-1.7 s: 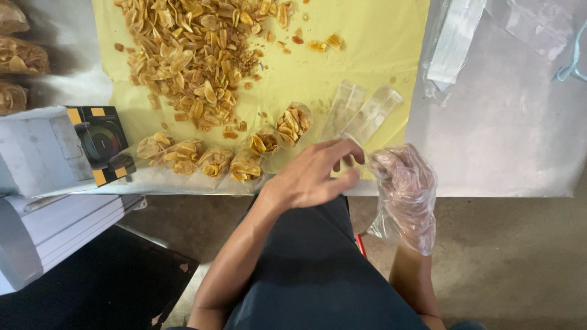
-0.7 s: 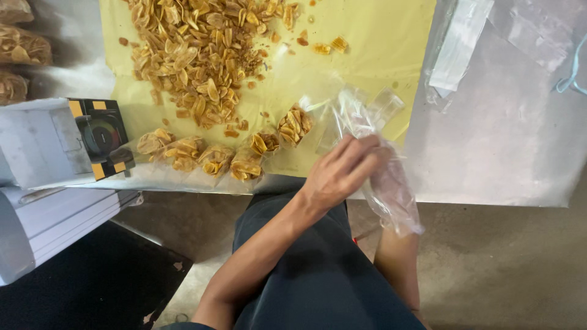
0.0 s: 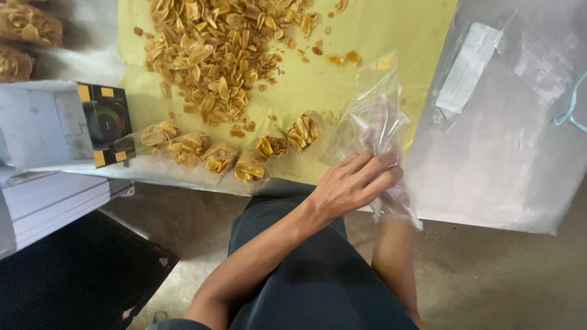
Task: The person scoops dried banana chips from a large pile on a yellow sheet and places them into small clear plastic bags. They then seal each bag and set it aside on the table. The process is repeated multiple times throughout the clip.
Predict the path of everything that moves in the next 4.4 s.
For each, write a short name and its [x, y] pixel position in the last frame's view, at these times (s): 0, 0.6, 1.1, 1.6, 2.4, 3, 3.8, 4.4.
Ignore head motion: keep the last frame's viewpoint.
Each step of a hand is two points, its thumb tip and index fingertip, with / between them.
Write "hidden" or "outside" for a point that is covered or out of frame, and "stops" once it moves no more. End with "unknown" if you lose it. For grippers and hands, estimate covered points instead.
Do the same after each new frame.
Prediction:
small clear plastic bag: [376, 105] [328, 90] [158, 70] [153, 40] [213, 39] [189, 36] [171, 25] [197, 41]
handful of banana chips: hidden hidden hidden [256, 24] outside [196, 37] hidden hidden
handful of banana chips: hidden hidden hidden hidden hidden hidden [253, 46] outside
left hand: [380, 182]/[396, 171] [313, 130]/[323, 121] [172, 98]/[159, 65] [168, 74]/[160, 45] [233, 50]/[222, 17] [197, 61]/[180, 27] [192, 45]/[173, 8] [211, 63]/[196, 31]
right hand: [391, 125]/[402, 102] [332, 93]/[336, 77] [305, 77]/[332, 36] [245, 48]/[255, 8] outside [247, 55]/outside [259, 62]/[245, 42] outside

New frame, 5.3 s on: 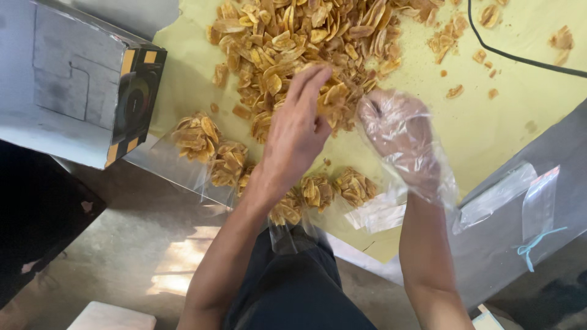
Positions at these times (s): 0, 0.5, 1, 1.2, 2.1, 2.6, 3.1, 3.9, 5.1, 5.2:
small clear plastic bag: [328, 96] [392, 159] [417, 164] [434, 206] [437, 244] [440, 263] stops
small clear plastic bag: [385, 217] [385, 217] [385, 217] [385, 217] [380, 211] [414, 253] [408, 262] [443, 288] [429, 292] [432, 289]
small clear plastic bag: hidden hidden hidden hidden hidden hidden [444, 286] outside outside outside
handful of banana chips: [330, 92] [393, 156] [418, 161] [434, 202] [436, 235] [439, 253] stops
left hand: [319, 122]/[329, 68] [359, 180]/[384, 141] [392, 157]/[403, 153] [393, 193]/[415, 176] [397, 228]/[408, 219] [411, 266]/[411, 253] [411, 274]/[412, 264] [423, 290]/[423, 277] [426, 309]/[424, 285] [427, 302]/[425, 284]
right hand: [361, 112]/[377, 100] [427, 180]/[426, 186] [425, 173]/[438, 184] [432, 198]/[427, 204] [389, 208]/[392, 203] [423, 252]/[413, 245] [418, 251]/[398, 235] [448, 302]/[447, 286] [465, 284]/[499, 277] [444, 316]/[461, 292]

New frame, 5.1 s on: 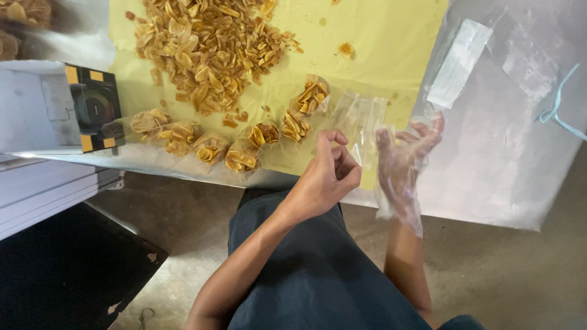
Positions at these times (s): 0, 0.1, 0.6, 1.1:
left hand: [360, 171]/[346, 147] [358, 163]/[340, 142] [358, 162]/[350, 135] [347, 153]/[345, 131]
right hand: [383, 127]/[428, 110] [361, 158]/[380, 135] [379, 168]/[366, 174] [396, 156]/[382, 167]

